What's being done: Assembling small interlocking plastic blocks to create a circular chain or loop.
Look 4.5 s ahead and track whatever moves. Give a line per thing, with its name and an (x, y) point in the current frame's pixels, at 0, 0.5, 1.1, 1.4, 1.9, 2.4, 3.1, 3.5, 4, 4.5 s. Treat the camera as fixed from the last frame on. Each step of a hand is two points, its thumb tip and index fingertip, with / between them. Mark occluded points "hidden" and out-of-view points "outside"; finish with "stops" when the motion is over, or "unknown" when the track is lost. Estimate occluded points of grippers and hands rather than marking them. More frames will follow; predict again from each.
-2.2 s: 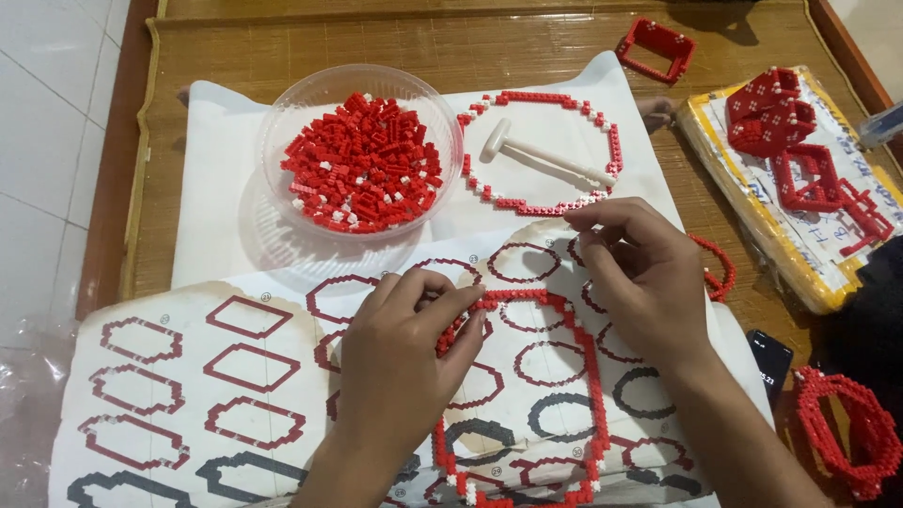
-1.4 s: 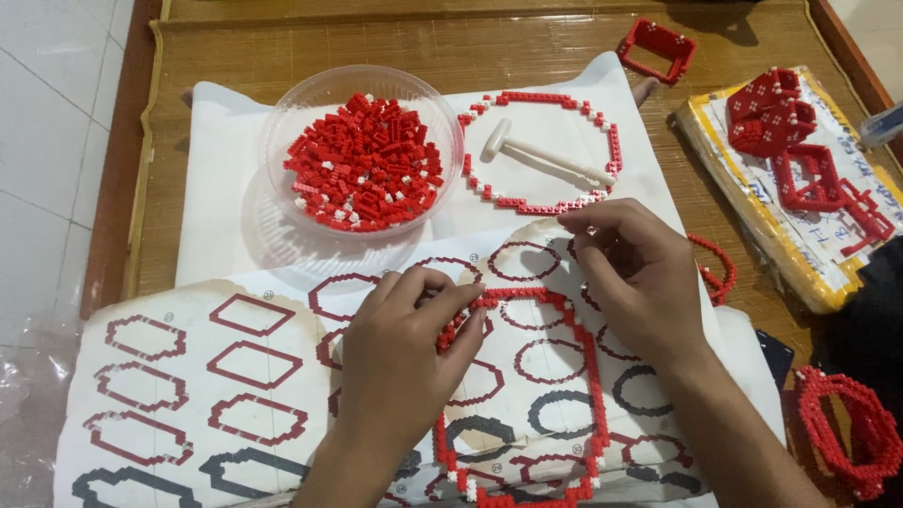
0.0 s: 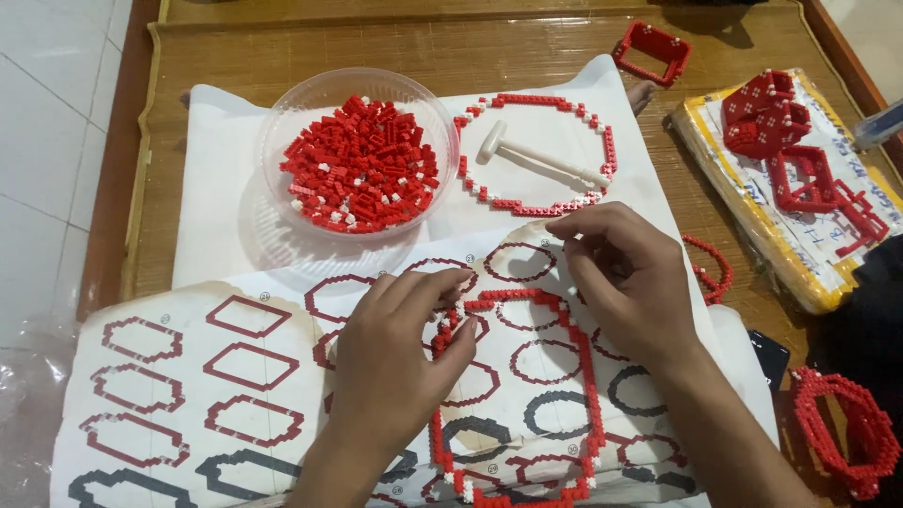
red and white block loop: (516, 401) (516, 401) (517, 401) (517, 402) (518, 403) (516, 402) (513, 387) (488, 263) outside (481, 19)
left hand: (468, 321)/(467, 278) (467, 321)/(468, 271) (472, 315)/(474, 290) (471, 314)/(477, 295) (471, 316)/(472, 291) (467, 313)/(472, 295) (464, 303)/(470, 287) (358, 219)/(362, 205) (303, 46)/(286, 33) (352, 83)/(357, 52)
right hand: (575, 245)/(551, 230) (574, 244)/(552, 228) (522, 289)/(517, 267) (509, 307)/(507, 269) (602, 234)/(591, 216) (616, 232)/(609, 209) (581, 239)/(560, 233) (630, 248)/(562, 222) (616, 54)/(608, 5) (618, 68)/(620, 35)

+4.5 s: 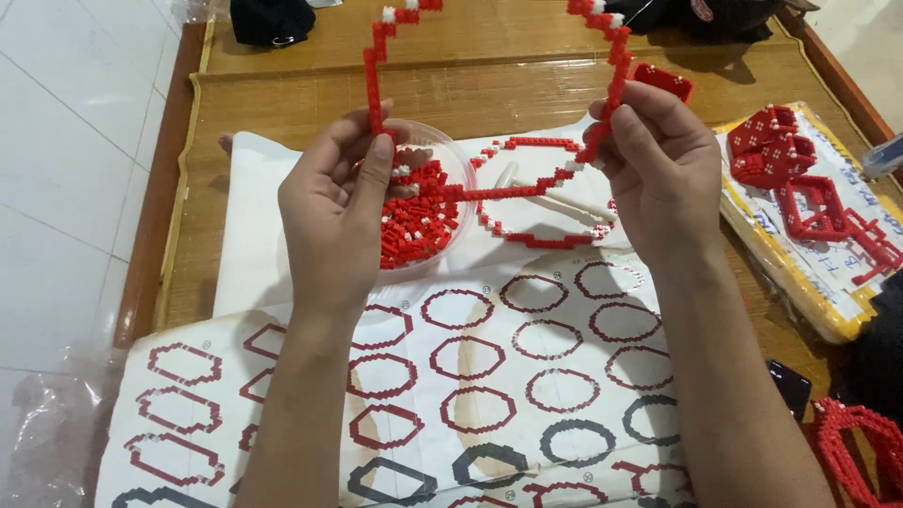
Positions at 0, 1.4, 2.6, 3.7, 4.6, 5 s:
left hand: (385, 139)/(388, 111) (381, 151)/(380, 105) (376, 143)/(373, 100) (378, 144)/(378, 110) (379, 154)/(381, 121) (374, 150)/(382, 123)

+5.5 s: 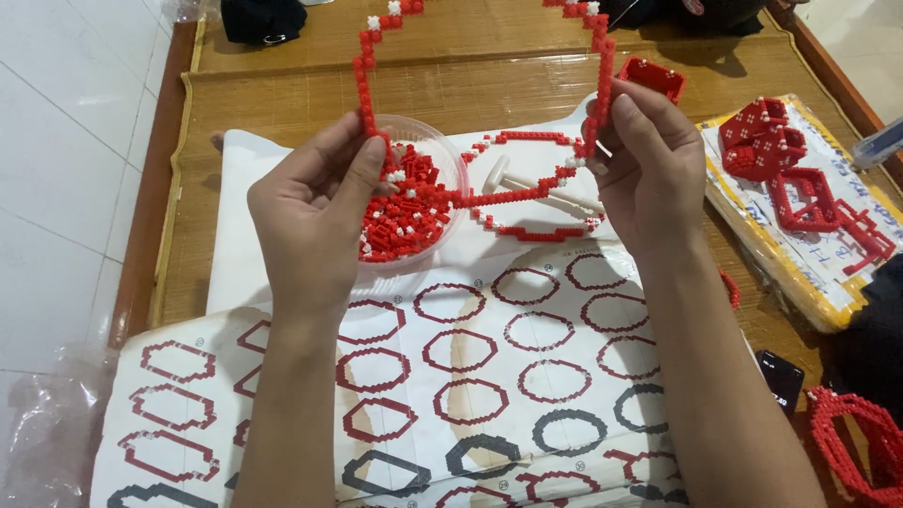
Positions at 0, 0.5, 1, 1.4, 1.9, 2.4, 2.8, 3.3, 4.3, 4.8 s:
red and white block loop: (483, 93) (481, 94) (484, 96) (488, 99) (487, 98) (485, 106) (483, 107) (484, 215) (522, 371) (510, 376)
left hand: (379, 147)/(363, 113) (378, 146)/(365, 115) (369, 142)/(372, 118) (372, 140)/(371, 122) (371, 140)/(372, 119) (370, 141)/(371, 122) (364, 139)/(358, 111) (387, 147)/(398, 133) (458, 365)/(431, 332) (445, 335)/(438, 326)
right hand: (619, 106)/(609, 87) (626, 103)/(609, 85) (619, 107)/(611, 86) (619, 109)/(614, 86) (620, 108)/(612, 86) (618, 107)/(606, 81) (605, 128)/(586, 81) (612, 207)/(520, 194) (516, 285)/(510, 280) (488, 294)/(469, 263)

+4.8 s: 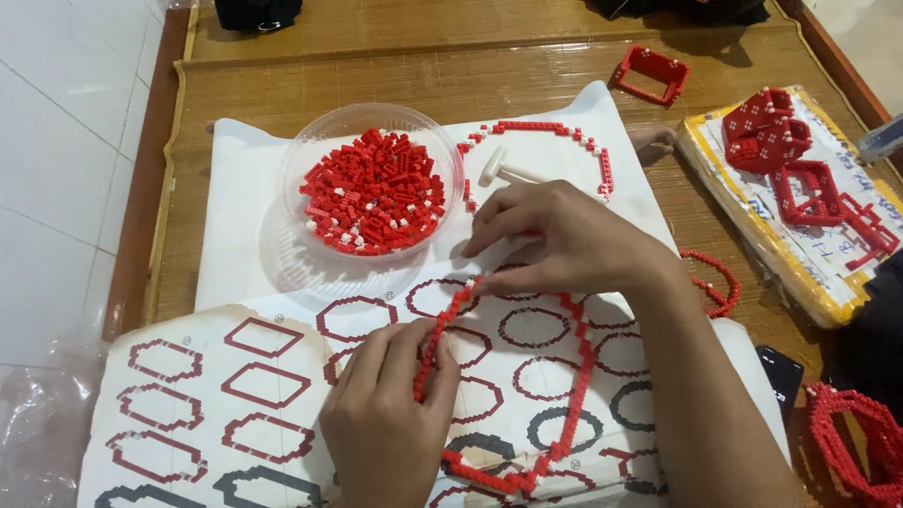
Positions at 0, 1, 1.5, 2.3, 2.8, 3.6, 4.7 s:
red and white block loop: (505, 378) (504, 368) (346, 357) (531, 368) (516, 368) (519, 370) (522, 363)
left hand: (439, 335)/(431, 327) (445, 305)/(461, 318) (448, 306)/(473, 343) (437, 304)/(459, 332) (461, 310)/(471, 336) (453, 313)/(452, 321) (451, 351)/(456, 319)
right hand: (484, 293)/(464, 261) (462, 290)/(449, 282) (487, 280)/(470, 281) (503, 209)/(474, 219) (463, 298)/(466, 305) (512, 165)/(493, 179) (510, 156)/(501, 144)

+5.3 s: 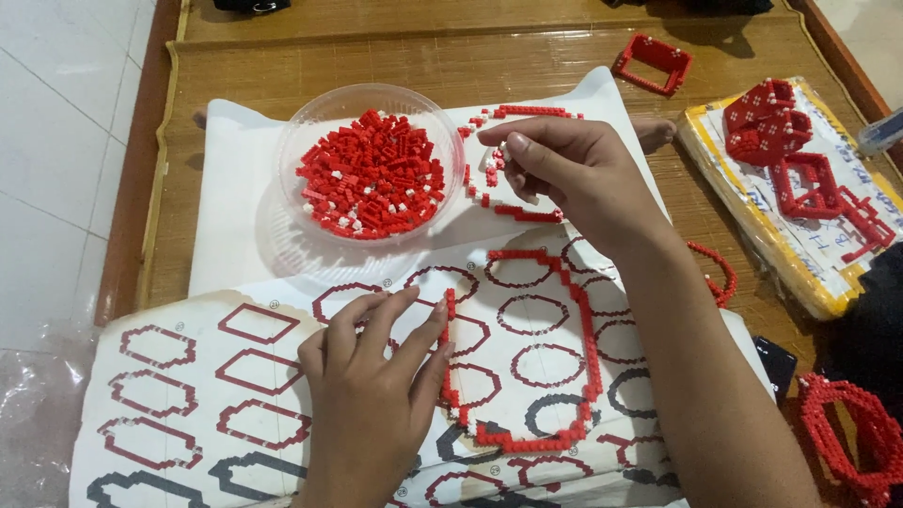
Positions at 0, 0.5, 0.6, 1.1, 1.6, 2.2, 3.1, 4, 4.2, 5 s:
short red and white block segment: (495, 162) (494, 180) (493, 183) (504, 182) (493, 214) (488, 220) (486, 208) stops
left hand: (444, 347)/(445, 313) (439, 289)/(431, 252) (460, 253)/(444, 211) (497, 203)/(492, 176) (497, 228)/(489, 195) (481, 240)/(483, 193) (496, 247)/(493, 180) (489, 232)/(490, 181) (482, 214)/(491, 188) (485, 210)/(487, 208)
right hand: (509, 143)/(483, 139) (496, 174)/(491, 162) (495, 181)/(491, 163) (512, 189)/(510, 165) (504, 218)/(494, 204) (492, 217)/(477, 205) (496, 206)/(491, 192) (498, 203)/(494, 187) stops

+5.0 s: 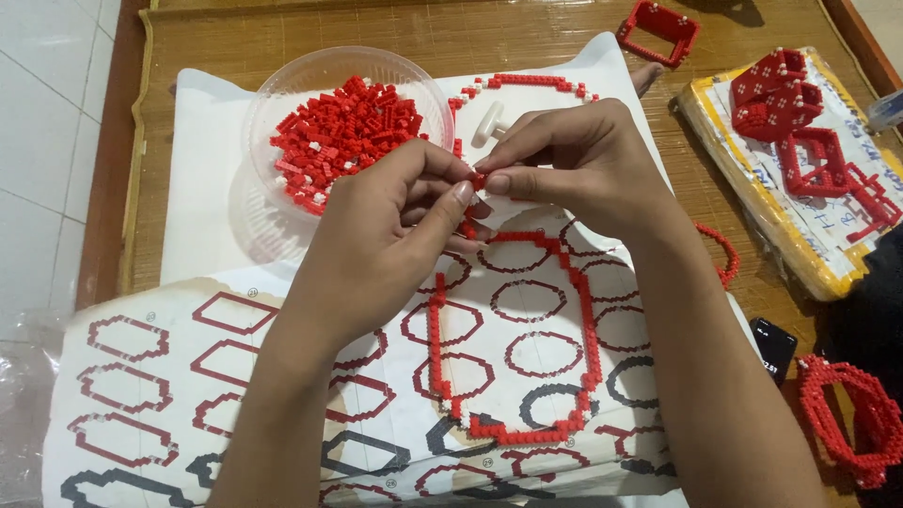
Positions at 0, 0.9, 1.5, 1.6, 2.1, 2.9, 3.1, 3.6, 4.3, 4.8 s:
short red and white block segment: (474, 186) (474, 185) (474, 185) (475, 185) (477, 179) (479, 174) (478, 173) (477, 163) (474, 158) (446, 125)
left hand: (472, 194)/(475, 192) (469, 186)/(477, 189) (463, 177)/(476, 181) (466, 179)/(475, 179) (475, 189)/(473, 180) (468, 184)/(470, 176) (466, 183)/(469, 175) (466, 186)/(467, 162) (465, 185)/(459, 158) (437, 150)/(427, 130)
right hand: (491, 188)/(488, 167) (493, 188)/(489, 162) (495, 187)/(491, 159) (496, 186)/(492, 158) (498, 183)/(492, 155) (503, 156)/(491, 152) (507, 156)/(492, 152) (508, 158)/(500, 144) (511, 158)/(504, 143) (479, 233)/(484, 215)

